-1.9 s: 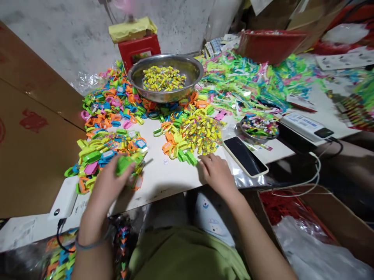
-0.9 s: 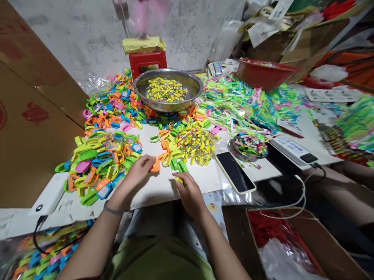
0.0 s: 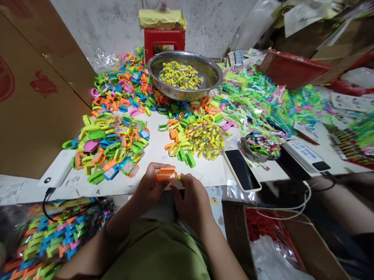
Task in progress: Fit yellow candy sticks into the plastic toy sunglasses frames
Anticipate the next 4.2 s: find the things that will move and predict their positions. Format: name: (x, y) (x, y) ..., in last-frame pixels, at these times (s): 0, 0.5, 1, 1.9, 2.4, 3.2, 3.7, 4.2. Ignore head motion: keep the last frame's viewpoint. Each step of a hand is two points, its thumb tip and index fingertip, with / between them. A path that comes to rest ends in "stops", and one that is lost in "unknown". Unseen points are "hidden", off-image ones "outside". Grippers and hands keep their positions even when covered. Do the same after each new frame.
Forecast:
orange plastic toy frame: (167, 173) (121, 142) (121, 126) stops
yellow plastic toy frame: (174, 151) (174, 151) (174, 146) (177, 166) (181, 176) (176, 179) (169, 184) (113, 146)
yellow candy stick: hidden hidden (204, 157) (227, 178) (215, 179) (194, 182) (181, 188) hidden
left hand: (171, 178)/(168, 169) (130, 146)/(125, 136) (170, 147)/(167, 143) (173, 163)/(173, 160) (180, 176)/(177, 169) (181, 187)/(181, 171) (178, 187)/(176, 180) (121, 142)/(120, 146)
right hand: (178, 182)/(179, 180) (197, 163)/(192, 155) (201, 158)/(199, 154) (198, 165)/(192, 164) (206, 179)/(209, 175) (191, 182)/(190, 180) (180, 189)/(182, 191) (192, 172)/(194, 172)

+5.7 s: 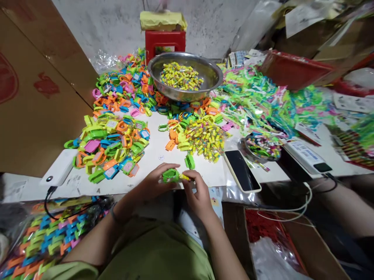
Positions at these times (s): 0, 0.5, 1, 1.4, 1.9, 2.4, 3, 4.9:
green plastic toy frame: (170, 176) (168, 177) (131, 149) hidden hidden hidden hidden hidden
yellow candy stick: (185, 177) (182, 180) (146, 150) hidden hidden hidden hidden hidden
green plastic toy frame: (190, 161) (190, 161) (190, 161) (190, 161) (181, 169) (166, 166) (170, 174) hidden
yellow candy stick: hidden hidden hidden hidden (200, 160) (187, 168) (184, 174) (173, 188)
left hand: (177, 184)/(178, 167) (175, 185)/(173, 172) (138, 152)/(133, 143) (174, 159)/(175, 149) (185, 175)/(183, 164) (174, 171)/(167, 161) (176, 181)/(170, 171) unknown
right hand: (185, 179)/(183, 175) (182, 184)/(181, 182) (194, 162)/(197, 152) (194, 157)/(192, 151) (200, 164)/(201, 149) (190, 161)/(193, 162) (181, 175)/(179, 168) (169, 194)/(166, 192)

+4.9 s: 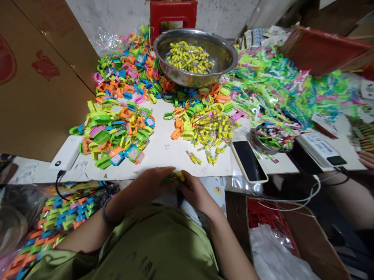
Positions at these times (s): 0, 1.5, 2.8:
yellow candy stick: (180, 176) (174, 195) (177, 189)
right hand: (176, 181)/(172, 179) (174, 201)/(168, 201) (180, 190)/(174, 189)

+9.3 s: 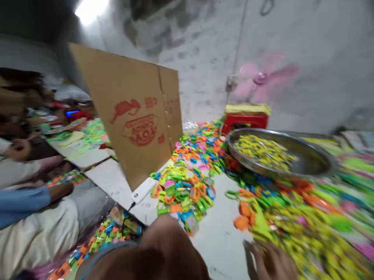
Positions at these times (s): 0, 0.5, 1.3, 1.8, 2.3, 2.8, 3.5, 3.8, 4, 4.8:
orange plastic toy frame: (241, 222) (241, 222) (244, 224) (231, 252) (232, 254) (199, 199) hidden hidden hidden hidden
yellow candy stick: hidden (264, 252) (269, 257) (266, 277) (254, 270) hidden hidden hidden hidden hidden
orange plastic toy frame: (245, 209) (245, 209) (245, 209) (245, 209) (245, 209) (245, 209) (247, 209) (242, 226) (241, 251) (242, 265)
yellow candy stick: hidden hidden hidden hidden hidden (269, 260) (261, 260) (276, 269) (273, 276) outside
right hand: (251, 247)/(253, 243) (259, 249)/(258, 243) (272, 260)/(275, 263) (263, 274)/(259, 267) (248, 279)/outside (265, 272)/(268, 259) (271, 272)/(265, 266) (279, 274)/(270, 262) (269, 274)/(263, 261) outside

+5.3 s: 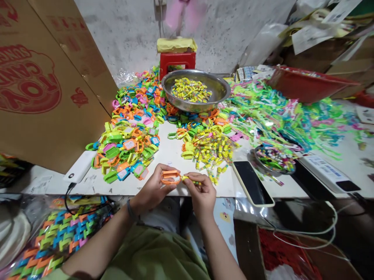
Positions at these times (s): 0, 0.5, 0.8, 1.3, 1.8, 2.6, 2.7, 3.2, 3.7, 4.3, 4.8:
orange plastic toy frame: (171, 177) (171, 177) (170, 178) (156, 164) (153, 164) (149, 163) stops
yellow candy stick: (187, 179) (185, 179) (184, 181) (169, 167) hidden hidden hidden hidden hidden hidden hidden
yellow plastic toy frame: (188, 155) (188, 155) (188, 155) (188, 155) (188, 154) (177, 176) (176, 177) (173, 177) (173, 184) stops
yellow candy stick: hidden hidden hidden hidden (213, 176) (194, 178) (192, 179) (195, 184) (187, 185) stops
left hand: (178, 184)/(173, 172) (177, 182)/(172, 172) (176, 183)/(172, 173) (159, 166)/(158, 159) (188, 153)/(187, 151) (182, 184)/(179, 169) (183, 185)/(177, 168) (183, 186)/(179, 170) (183, 190)/(180, 181) (181, 190)/(178, 183) (181, 191)/(176, 181)
right hand: (186, 178)/(190, 180) (186, 179)/(186, 183) (183, 183)/(184, 184) (191, 178)/(196, 174) (209, 176)/(211, 175) (193, 179)/(191, 174) (192, 181)/(191, 177) (193, 185)/(192, 182) (184, 189)/(185, 188) (182, 187)/(185, 188) (183, 187)/(183, 182)

